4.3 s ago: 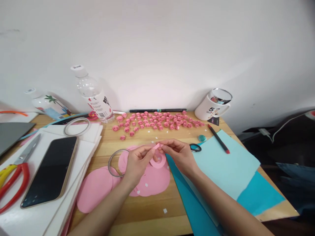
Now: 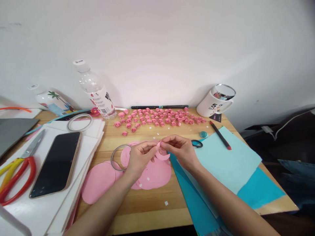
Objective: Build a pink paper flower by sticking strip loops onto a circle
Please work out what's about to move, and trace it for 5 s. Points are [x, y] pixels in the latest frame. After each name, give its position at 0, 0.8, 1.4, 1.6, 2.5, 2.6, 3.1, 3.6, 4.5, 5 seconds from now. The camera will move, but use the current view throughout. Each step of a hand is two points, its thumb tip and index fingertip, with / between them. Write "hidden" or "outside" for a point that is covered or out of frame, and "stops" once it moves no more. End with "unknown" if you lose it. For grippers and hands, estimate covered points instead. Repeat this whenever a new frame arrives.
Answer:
pink paper spiral strip: [161, 150] [160, 153] [155, 145] [156, 145] [159, 146] [160, 146] [159, 148] stops
left hand: [160, 147]/[162, 145] [162, 149]/[161, 151] [154, 142]/[153, 142] [154, 142]/[153, 142] [162, 148]/[158, 140] [162, 149]/[158, 141] [159, 147]/[159, 147] [159, 149]/[159, 150] [157, 149]/[160, 147] [158, 150]/[157, 144]
right hand: [163, 146]/[163, 144] [158, 154]/[163, 152] [159, 148]/[160, 140] [158, 151]/[159, 140] [164, 144]/[167, 136] [163, 145]/[166, 138] [162, 148]/[160, 145] [161, 148]/[159, 147] [160, 149]/[159, 148] [161, 149]/[156, 148]

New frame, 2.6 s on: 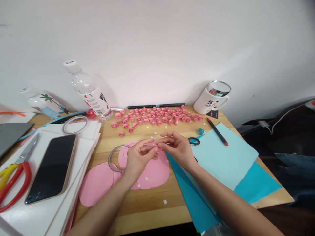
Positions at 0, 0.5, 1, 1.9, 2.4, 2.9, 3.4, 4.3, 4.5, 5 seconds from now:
left hand: [159, 149]/[155, 141] [156, 147]/[156, 147] [156, 149]/[156, 149] [154, 149]/[157, 147] [155, 149]/[154, 144] [152, 151]/[154, 144] [154, 152]/[156, 142] [158, 149]/[158, 145] stops
right hand: [160, 145]/[162, 137] [159, 147]/[157, 144] [158, 148]/[156, 146] [156, 149]/[156, 147] [158, 148]/[153, 147] [159, 154]/[152, 152] [160, 151]/[157, 154] [159, 150]/[158, 151] [159, 150]/[158, 152] [161, 148]/[157, 150]

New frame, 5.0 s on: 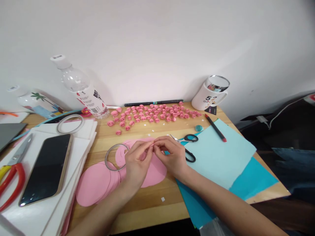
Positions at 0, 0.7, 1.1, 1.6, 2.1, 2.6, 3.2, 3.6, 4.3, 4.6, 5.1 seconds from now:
pink paper spiral strip: [153, 146] [152, 146] [152, 146] [152, 147] [123, 130] [123, 130] [125, 133] [124, 133] [124, 138] [126, 140] [129, 142]
thin roll of double-sided tape: [117, 157] [117, 157] [117, 157] [117, 157] [117, 157] [125, 151] [140, 146] [139, 145] [140, 147] [142, 148] [143, 151]
small black and blue scissors: [185, 145] [185, 145] [185, 145] [185, 145] [185, 145] [185, 145] [185, 145] [183, 146] [171, 158] [165, 157] [166, 155]
left hand: [152, 148]/[157, 144] [153, 149]/[152, 142] [152, 148]/[153, 143] [153, 147]/[156, 142] [126, 130]/[125, 123] [122, 135]/[125, 125] [126, 135]/[126, 128] [125, 136]/[124, 128] [124, 142]/[124, 133] [125, 144]/[127, 136] [128, 146]/[130, 139]
right hand: [158, 146]/[154, 148] [155, 148]/[156, 151] [155, 149]/[156, 152] [155, 147]/[157, 151] [143, 161]/[131, 159] [132, 159]/[129, 162] [165, 145]/[156, 138] [190, 149]/[183, 141] [165, 174]/[161, 145] [157, 171]/[154, 148] [157, 166]/[160, 159]

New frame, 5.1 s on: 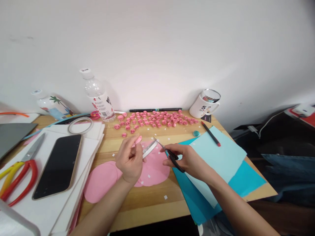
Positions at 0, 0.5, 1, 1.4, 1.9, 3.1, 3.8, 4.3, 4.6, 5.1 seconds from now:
pink paper spiral strip: [138, 140] [142, 142] [156, 144] [152, 141] [154, 142] [155, 143] [154, 143] [154, 143] [157, 145] [158, 146]
thin roll of double-sided tape: [149, 150] [148, 148] [149, 153] [149, 157] stops
small black and blue scissors: [169, 154] [186, 140] [181, 151] [182, 153] stops
small white piece of tape: hidden [174, 129] [169, 140] [169, 140] [169, 139] [169, 140] [169, 140] [169, 140] [161, 144] [160, 146]
left hand: [137, 144]/[140, 138] [138, 146]/[143, 138] [154, 148]/[162, 145] [153, 143]/[155, 137] [154, 144]/[156, 139] [154, 144]/[157, 141] [154, 144]/[157, 141] [154, 144]/[156, 140] [157, 145]/[160, 142] [158, 148]/[162, 144]
right hand: [163, 163]/[164, 157] [182, 143]/[183, 140] [184, 145]/[180, 144] [173, 142]/[173, 143] [172, 140]/[174, 143] [175, 140]/[176, 144] [172, 141]/[173, 143] [172, 141]/[173, 146] [163, 147]/[164, 150] [160, 148]/[162, 149]

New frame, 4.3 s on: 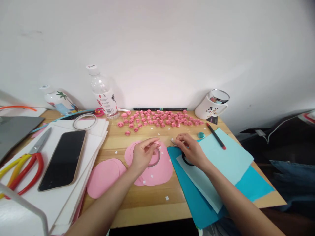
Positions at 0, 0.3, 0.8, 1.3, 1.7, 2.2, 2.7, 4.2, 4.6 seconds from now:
small white piece of tape: [173, 140] [165, 144] [163, 145] hidden hidden hidden hidden hidden hidden
left hand: [158, 143]/[159, 139] [160, 145]/[163, 141] [161, 147]/[166, 144] [160, 143]/[163, 141] [159, 144]/[164, 142] [160, 145]/[164, 141] stops
right hand: [176, 141]/[177, 146] [167, 146]/[168, 150] [163, 148]/[166, 149] [163, 145]/[166, 144] [163, 144]/[164, 146] [162, 146]/[162, 146] [163, 145]/[165, 147] [164, 145]/[161, 144] [165, 144]/[161, 144]

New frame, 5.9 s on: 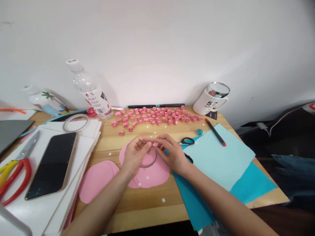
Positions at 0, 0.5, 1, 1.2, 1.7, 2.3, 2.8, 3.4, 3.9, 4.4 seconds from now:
right hand: [157, 147]/[152, 142] [157, 147]/[154, 143] [159, 146]/[156, 140] [159, 146]/[155, 140] [160, 146]/[156, 145] [158, 148]/[157, 148] [159, 149]/[158, 151] stops

